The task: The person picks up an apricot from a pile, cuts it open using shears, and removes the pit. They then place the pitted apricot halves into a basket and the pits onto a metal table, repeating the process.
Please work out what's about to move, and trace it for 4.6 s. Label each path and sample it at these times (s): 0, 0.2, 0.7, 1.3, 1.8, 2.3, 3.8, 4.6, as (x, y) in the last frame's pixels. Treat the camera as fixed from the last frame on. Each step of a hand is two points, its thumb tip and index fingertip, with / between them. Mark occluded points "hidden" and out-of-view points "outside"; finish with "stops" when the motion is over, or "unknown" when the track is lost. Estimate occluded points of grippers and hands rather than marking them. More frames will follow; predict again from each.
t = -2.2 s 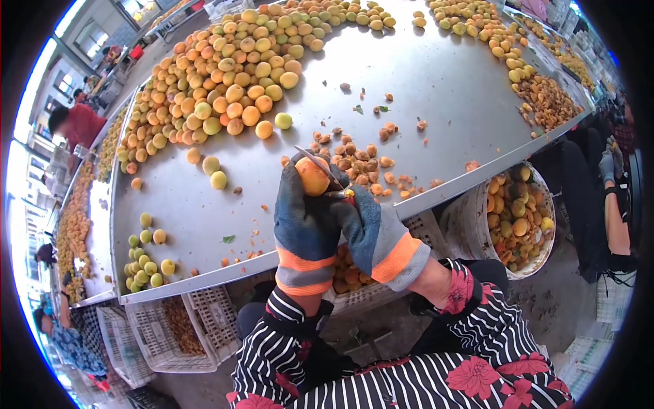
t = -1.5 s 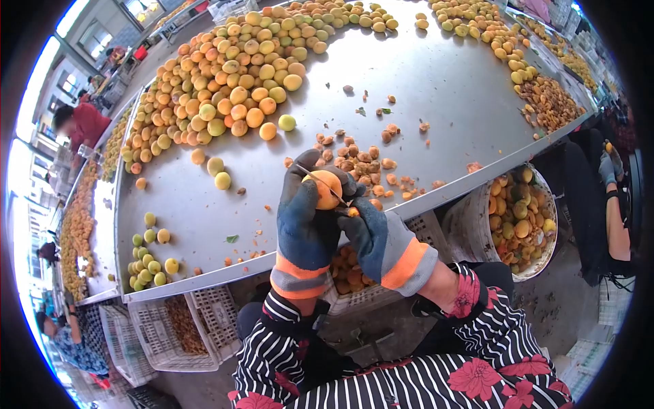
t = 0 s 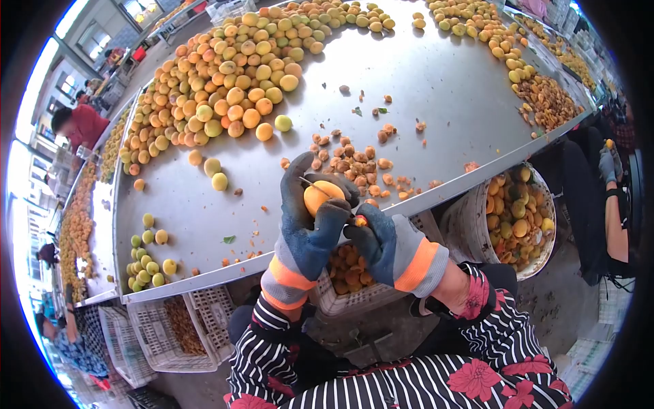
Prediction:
curved knife with red handle: (345, 212) (344, 211) (346, 215) (343, 219) (343, 221) (378, 171) (405, 219) (416, 196)
orange apricot: (324, 197) (321, 199) (319, 201) (318, 206) (313, 207) (356, 214) (349, 214) (384, 235)
left hand: (337, 201)/(316, 158) (334, 204)/(319, 165) (332, 208)/(301, 154) (334, 212)/(302, 158) (337, 216)/(272, 149) (360, 232)/(342, 175) (333, 205)/(355, 197) (400, 232)/(388, 185)
right hand: (351, 234)/(350, 217) (348, 235)/(346, 219) (351, 236)/(354, 224) (349, 237)/(349, 227) (350, 237)/(350, 227) (362, 198)/(352, 194) (392, 228)/(397, 204) (388, 214)/(383, 199)

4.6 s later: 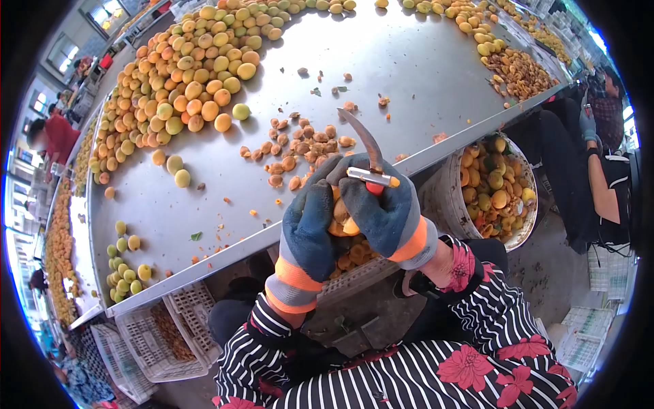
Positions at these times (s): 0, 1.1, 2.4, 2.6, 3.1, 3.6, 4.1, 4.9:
curved knife with red handle: (374, 167) (408, 111) (365, 106) (357, 100) (277, 154) (305, 111) (282, 142) (278, 157)
orange apricot: (342, 213) (313, 207) (302, 195) (295, 191) (257, 174) (343, 235) hidden hidden
yellow-green apricot: (182, 178) (182, 178) (182, 178) (182, 178) (182, 178) (182, 178) (181, 177) (217, 193)
left hand: (361, 208)/(342, 159) (339, 199)/(334, 189) (323, 200)/(296, 175) (317, 191)/(290, 165) (285, 179)/(246, 145) (346, 251)/(337, 219) (185, 171)/(170, 173) (228, 207)/(226, 183)
right hand: (343, 190)/(337, 173) (367, 104)/(361, 153) (339, 102)/(337, 134) (332, 96)/(329, 128) (261, 183)/(277, 159) (302, 128)/(313, 115) (275, 160)/(282, 143) (280, 176)/(277, 196)

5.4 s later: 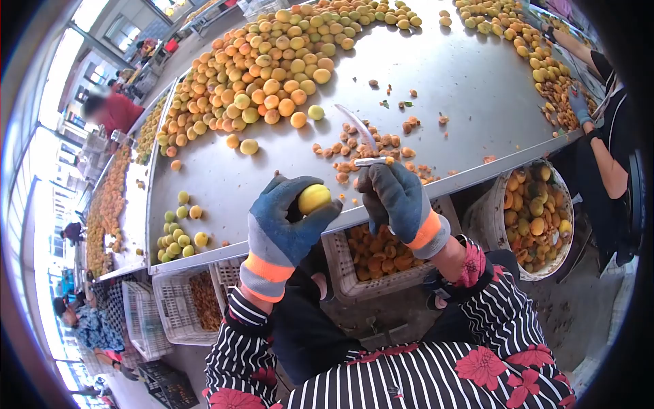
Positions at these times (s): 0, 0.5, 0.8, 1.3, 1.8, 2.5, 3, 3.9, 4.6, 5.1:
curved knife with red handle: (373, 155) (361, 165) (350, 172) (345, 188) (338, 191) (345, 189) (349, 178) (343, 176) (343, 188) (345, 191)
yellow-green apricot: (314, 199) (266, 211) (245, 215) (180, 225) (185, 223) (193, 217) stops
yellow apricot: (195, 212) (195, 212) (195, 212) (195, 212) (217, 209) (301, 200) (330, 187) (329, 190) (318, 180) (322, 184)
left hand: (331, 210)/(320, 191) (280, 212)/(275, 205) (262, 213)/(253, 205) (192, 221)/(182, 221) (203, 210)/(193, 207) (286, 192)/(315, 182) (300, 176)/(333, 175) (327, 186)/(326, 175) (290, 173)/(331, 173) (294, 169)/(338, 174)
right hand: (372, 169)/(365, 190) (362, 177)/(348, 189) (350, 189)/(342, 200) (339, 208)/(340, 206) (333, 212)/(334, 208) (346, 212)/(338, 210) (350, 197)/(349, 193) (342, 197)/(334, 206) (340, 205)/(347, 196) (351, 210)/(350, 196)

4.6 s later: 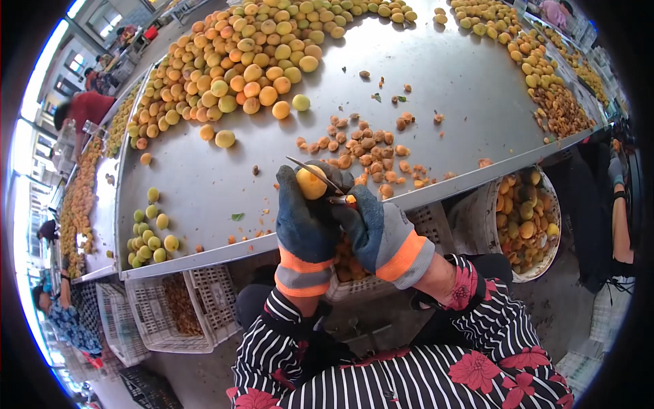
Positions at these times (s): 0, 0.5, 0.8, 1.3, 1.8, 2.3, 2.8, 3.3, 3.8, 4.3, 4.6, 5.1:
curved knife with red handle: (339, 191) (340, 194) (340, 199) (340, 209) (344, 214) (347, 210) (352, 208) (357, 208) (358, 219) (359, 221) (358, 221) (385, 187)
yellow apricot: (312, 182) (316, 186) (319, 188) (309, 196) (309, 200) (317, 195) (324, 199) (333, 196) (328, 206) (327, 205) (321, 204) (369, 223)
left hand: (278, 173)/(326, 174) (283, 168)/(335, 175) (298, 169)/(305, 138) (300, 191)/(269, 127) (323, 197)/(299, 142) (282, 190)/(333, 174) (326, 187)/(341, 181) (315, 201)/(349, 180) (327, 209)/(338, 193) (322, 208)/(317, 152) (326, 210)/(276, 146) (376, 236)/(333, 155)
right hand: (338, 212)/(344, 201) (347, 216)/(346, 200) (337, 221)/(343, 205) (341, 233)/(345, 216) (349, 236)/(348, 215) (346, 233)/(348, 220) (356, 230)/(350, 222) (357, 232)/(351, 219) (359, 246)/(360, 223) (361, 241)/(364, 224) (360, 244)/(365, 228) (372, 211)/(367, 192)

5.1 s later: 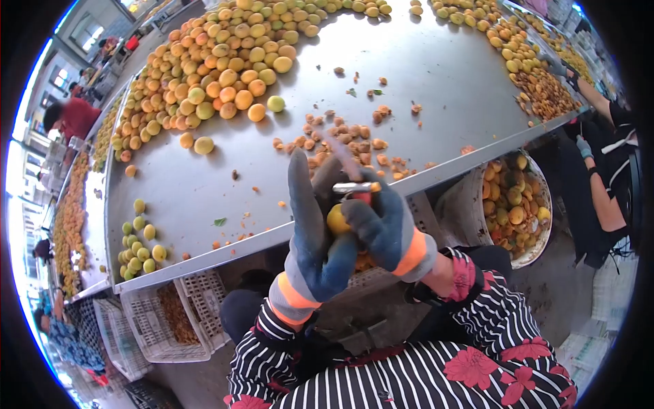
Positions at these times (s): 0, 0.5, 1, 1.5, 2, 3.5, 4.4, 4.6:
curved knife with red handle: (356, 181) (357, 218) (363, 242) (347, 269) (348, 295) (346, 239) (418, 169) (415, 164)
yellow apricot: (340, 219) hidden hidden hidden hidden hidden (326, 241) (331, 240)
left hand: (348, 232)/(295, 153) (359, 216)/(351, 178) (339, 195)/(359, 173) (363, 238)/(357, 203) (373, 273)/(372, 238) (353, 255)/(352, 232) (334, 242)/(333, 220) (340, 246)/(344, 218)
right hand: (343, 206)/(338, 188) (340, 229)/(348, 212) (345, 239)/(349, 214) (342, 259)/(341, 239) (349, 284)/(341, 270) (336, 250)/(336, 232) (386, 159)/(379, 208) (391, 155)/(378, 205)

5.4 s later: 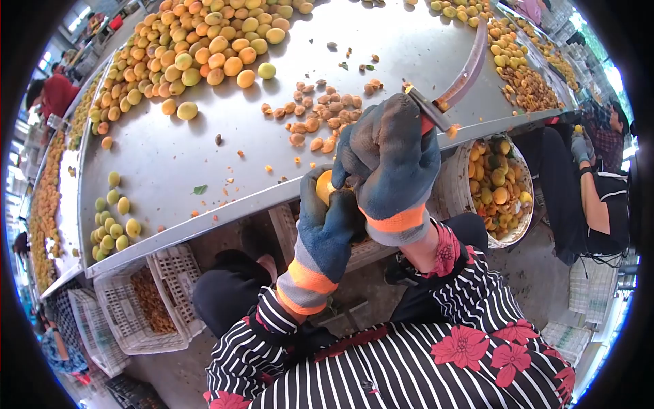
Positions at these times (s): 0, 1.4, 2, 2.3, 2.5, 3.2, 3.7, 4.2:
curved knife with red handle: (437, 108) (440, 117) (443, 116) (418, 129) (423, 128) (397, 136) (410, 114) (396, 120)
yellow apricot: (328, 188) (340, 215) (347, 224) (344, 228) (342, 231) (343, 232) (341, 219) (338, 215)
left hand: (340, 186)/(336, 167) (370, 219)/(361, 195) (373, 236)/(366, 206) (369, 243)/(365, 214) (375, 248)/(369, 220) (370, 244)/(364, 218) (363, 227)/(360, 207) (366, 218)/(359, 202)
right hand: (403, 93)/(381, 144) (386, 109)/(386, 152) (414, 101)/(394, 149) (377, 136)/(360, 137) (392, 111)/(380, 159) (354, 128)/(358, 169) (389, 101)/(381, 159) (375, 104)/(369, 154)

